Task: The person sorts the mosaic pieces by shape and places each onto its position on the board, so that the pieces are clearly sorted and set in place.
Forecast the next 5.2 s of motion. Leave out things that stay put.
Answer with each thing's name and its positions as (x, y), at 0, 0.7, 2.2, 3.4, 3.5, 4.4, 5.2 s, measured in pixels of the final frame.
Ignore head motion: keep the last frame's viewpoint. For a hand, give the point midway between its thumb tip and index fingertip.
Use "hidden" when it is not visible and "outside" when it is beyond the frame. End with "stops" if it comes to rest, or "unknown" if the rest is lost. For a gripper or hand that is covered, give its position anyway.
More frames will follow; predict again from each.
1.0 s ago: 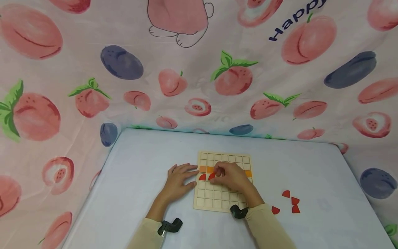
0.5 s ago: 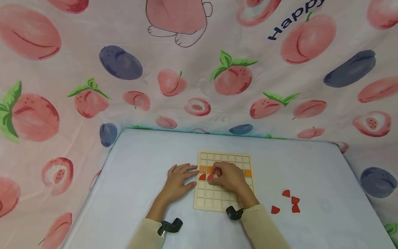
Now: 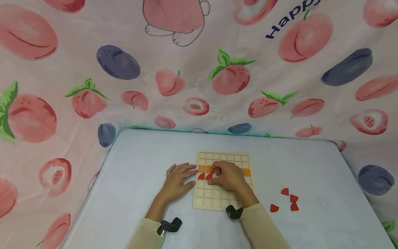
red quarter-circle mosaic piece: (285, 192) (285, 192) (285, 192) (285, 193) (285, 192) (283, 189) (270, 181)
right hand: (211, 178) (212, 176) (228, 174) (284, 187) (284, 188) (283, 189) (270, 178)

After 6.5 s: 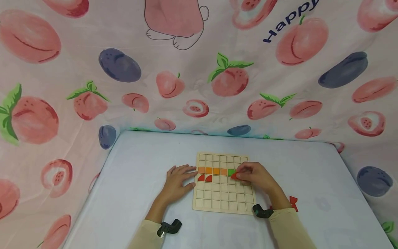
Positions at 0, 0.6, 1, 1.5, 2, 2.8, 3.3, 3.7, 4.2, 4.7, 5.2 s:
red quarter-circle mosaic piece: (234, 176) (224, 176) (219, 176) (217, 176) (217, 177) stops
right hand: (237, 174) (227, 174) (222, 173) (220, 173) (219, 175) (219, 177) (219, 178) (219, 179) (219, 179) (224, 179) (244, 181)

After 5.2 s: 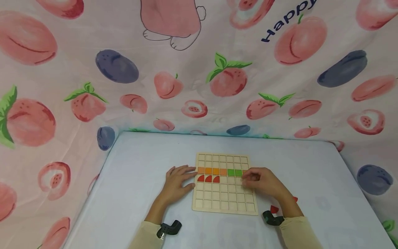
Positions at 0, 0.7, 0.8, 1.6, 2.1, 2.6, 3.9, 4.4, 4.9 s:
red quarter-circle mosaic piece: (274, 210) (274, 210) (274, 210) (268, 198) (269, 192) (264, 182) (240, 178) (232, 178) (225, 178)
right hand: (243, 181) (267, 195) (268, 198) (268, 197) (267, 193) (261, 183) (241, 177) (233, 177) (227, 175)

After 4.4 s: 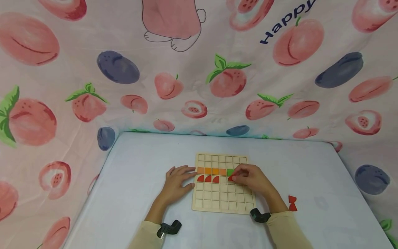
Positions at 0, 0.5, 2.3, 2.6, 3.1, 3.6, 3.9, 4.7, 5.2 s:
red quarter-circle mosaic piece: (231, 178) (225, 178) stops
right hand: (233, 177) (226, 175) (225, 180) (225, 180) (225, 180) (226, 180) (226, 180) (240, 179) (273, 185)

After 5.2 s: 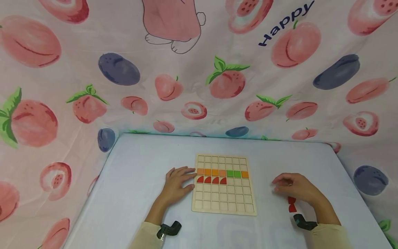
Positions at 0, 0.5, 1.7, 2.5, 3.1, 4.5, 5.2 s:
red quarter-circle mosaic piece: (292, 201) (292, 201) (272, 187) (267, 183) (255, 181) (230, 179) (231, 181)
red quarter-circle mosaic piece: (292, 208) (292, 208) (275, 193) stops
right hand: (273, 186) (291, 196) (273, 186) (266, 182) (254, 179) (233, 178) (234, 179)

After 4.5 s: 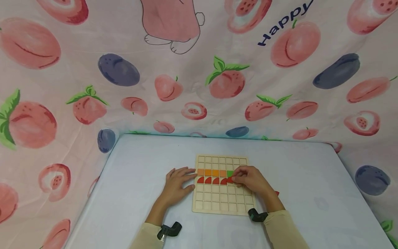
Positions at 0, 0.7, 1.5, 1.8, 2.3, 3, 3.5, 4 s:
right hand: (233, 178) (234, 179) (233, 182) (234, 182) (234, 182) (254, 179) (271, 188) (275, 195)

